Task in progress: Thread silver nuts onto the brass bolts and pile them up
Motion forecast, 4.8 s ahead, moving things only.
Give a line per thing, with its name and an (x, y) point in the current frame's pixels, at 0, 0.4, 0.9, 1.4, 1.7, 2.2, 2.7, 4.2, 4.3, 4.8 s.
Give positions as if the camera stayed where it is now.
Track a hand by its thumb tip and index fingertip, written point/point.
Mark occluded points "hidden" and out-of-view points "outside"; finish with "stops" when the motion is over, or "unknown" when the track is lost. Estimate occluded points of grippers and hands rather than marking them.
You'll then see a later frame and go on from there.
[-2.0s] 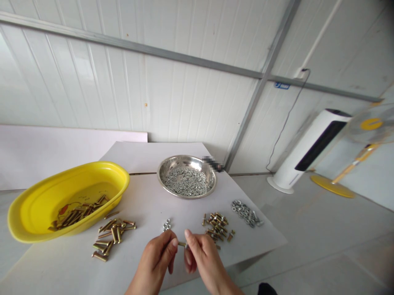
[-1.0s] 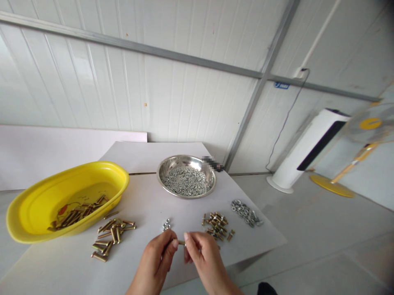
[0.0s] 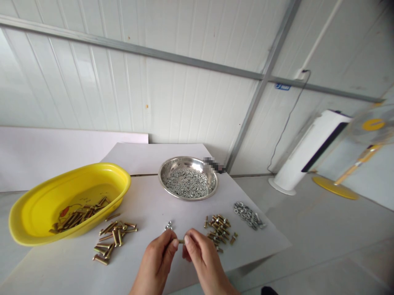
left hand: (180, 238)/(178, 256) (175, 234)/(173, 253) (176, 235)/(174, 255) (178, 237)/(176, 258) (172, 231)/(169, 253) (174, 233)/(172, 252) (180, 241)/(179, 260) (175, 234)/(173, 252) (176, 235)/(173, 254) (178, 237)/(175, 255)
right hand: (185, 236)/(185, 254) (187, 234)/(181, 238) (183, 241)/(182, 241) (191, 230)/(182, 251) (185, 249)/(179, 235) (182, 243)/(180, 240) (187, 233)/(186, 259) (185, 249)/(180, 237) (185, 247)/(180, 239) (181, 242)/(182, 247)

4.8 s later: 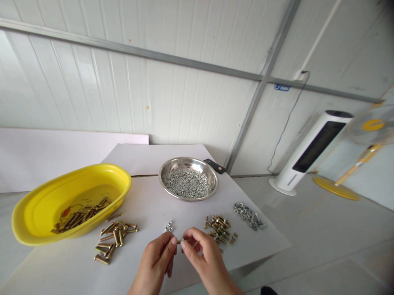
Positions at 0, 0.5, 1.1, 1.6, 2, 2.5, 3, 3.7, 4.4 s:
brass bolt: (180, 242) (178, 240) (180, 242) (185, 246) (180, 240) (182, 245) (180, 239) (183, 239) (192, 231)
silver nut: (182, 241) (181, 240) (181, 242) (187, 247) (180, 240) (183, 245) (181, 239) (182, 239) (194, 232)
left hand: (179, 237)/(175, 255) (176, 235)/(174, 254) (178, 234)/(175, 253) (184, 244)/(182, 261) (177, 234)/(174, 254) (184, 246)/(183, 259) (177, 236)/(175, 255) (183, 243)/(181, 250) (172, 237)/(171, 226)
right hand: (181, 242)/(182, 247) (184, 238)/(181, 241) (183, 247)/(179, 241) (189, 231)/(185, 265) (185, 251)/(179, 238) (184, 235)/(184, 255) (184, 241)/(182, 231) (182, 240)/(181, 240) (194, 229)/(193, 241)

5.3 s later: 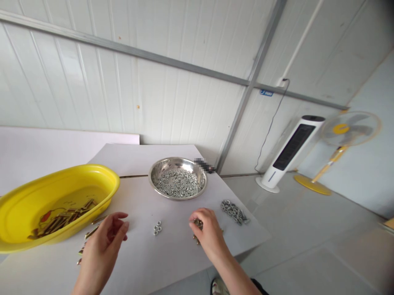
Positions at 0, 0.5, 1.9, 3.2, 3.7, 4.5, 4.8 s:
brass bolt: hidden hidden hidden (161, 233) (169, 233) (168, 233) (166, 235)
silver nut: hidden hidden (166, 236) (167, 234) (175, 233) stops
left hand: (130, 223)/(127, 218) (99, 228)/(96, 229) (92, 246)/(100, 244) (156, 232)/(156, 226) (167, 233)/(163, 239) (166, 235)/(164, 238) (167, 237)/(164, 239)
right hand: (193, 224)/(190, 222) (166, 232)/(161, 227) (170, 238)/(163, 238) (167, 236)/(165, 230) (176, 236)/(173, 231) (176, 235)/(173, 233) (173, 236)/(171, 232)

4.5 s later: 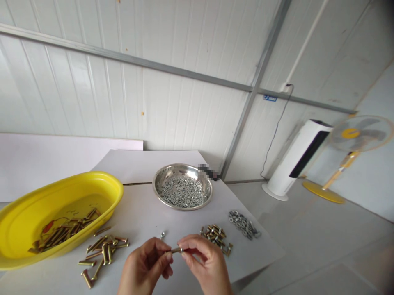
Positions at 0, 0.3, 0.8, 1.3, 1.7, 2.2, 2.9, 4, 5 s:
left hand: (173, 252)/(170, 255) (173, 254)/(170, 257) (176, 258)/(175, 262) (179, 256)/(174, 259) (176, 251)/(171, 253) (177, 253)/(172, 255) (174, 248)/(170, 252) (177, 252)/(173, 256) (175, 248)/(173, 254)
right hand: (183, 252)/(180, 249) (180, 253)/(177, 248) (186, 244)/(180, 248) (187, 241)/(185, 274) (180, 254)/(181, 242) (188, 243)/(181, 251) (182, 252)/(180, 239) (181, 253)/(180, 260) (183, 251)/(181, 250)

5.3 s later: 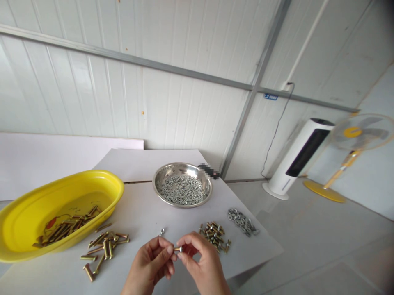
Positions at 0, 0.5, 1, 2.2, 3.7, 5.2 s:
silver nut: (181, 249) (186, 254) (181, 247) (179, 246) (177, 248) (173, 246)
left hand: (175, 245)/(173, 252) (182, 254)/(177, 256) (178, 250)/(172, 251) (176, 247)/(172, 252) (174, 243)/(172, 260) (169, 241)/(168, 260)
right hand: (183, 253)/(178, 248) (186, 238)/(187, 270) (187, 252)/(179, 246) (182, 250)/(178, 246) (176, 248)/(177, 255) (179, 249)/(176, 238)

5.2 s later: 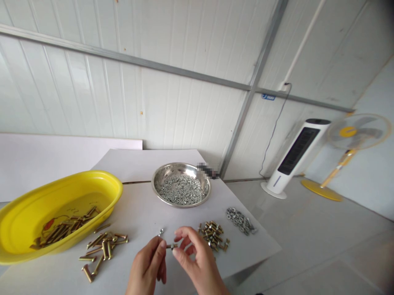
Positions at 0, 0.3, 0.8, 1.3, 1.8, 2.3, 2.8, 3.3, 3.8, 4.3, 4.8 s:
brass bolt: (171, 246) (173, 254) (176, 255) (173, 250) (180, 257) (175, 249) (174, 251) (191, 233) (207, 223) hidden hidden
silver nut: (172, 246) (175, 254) (178, 256) (174, 250) (182, 258) (174, 249) (174, 251) (191, 233) (207, 223) hidden hidden
left hand: (168, 241)/(167, 260) (168, 241)/(166, 269) (176, 249)/(173, 268) (170, 242)/(167, 262) (179, 256)/(179, 267) (171, 243)/(169, 262) (172, 244)/(170, 262) (170, 243)/(169, 246) (162, 240)/(160, 240) (143, 236)/(143, 231) (107, 236)/(107, 236)
right hand: (178, 248)/(175, 237) (181, 258)/(172, 253) (179, 239)/(179, 277) (179, 256)/(174, 249) (183, 237)/(185, 273) (177, 254)/(174, 246) (170, 253)/(171, 257) (192, 237)/(191, 236) (207, 223)/(205, 223) (200, 227)/(196, 223) (188, 233)/(182, 229)

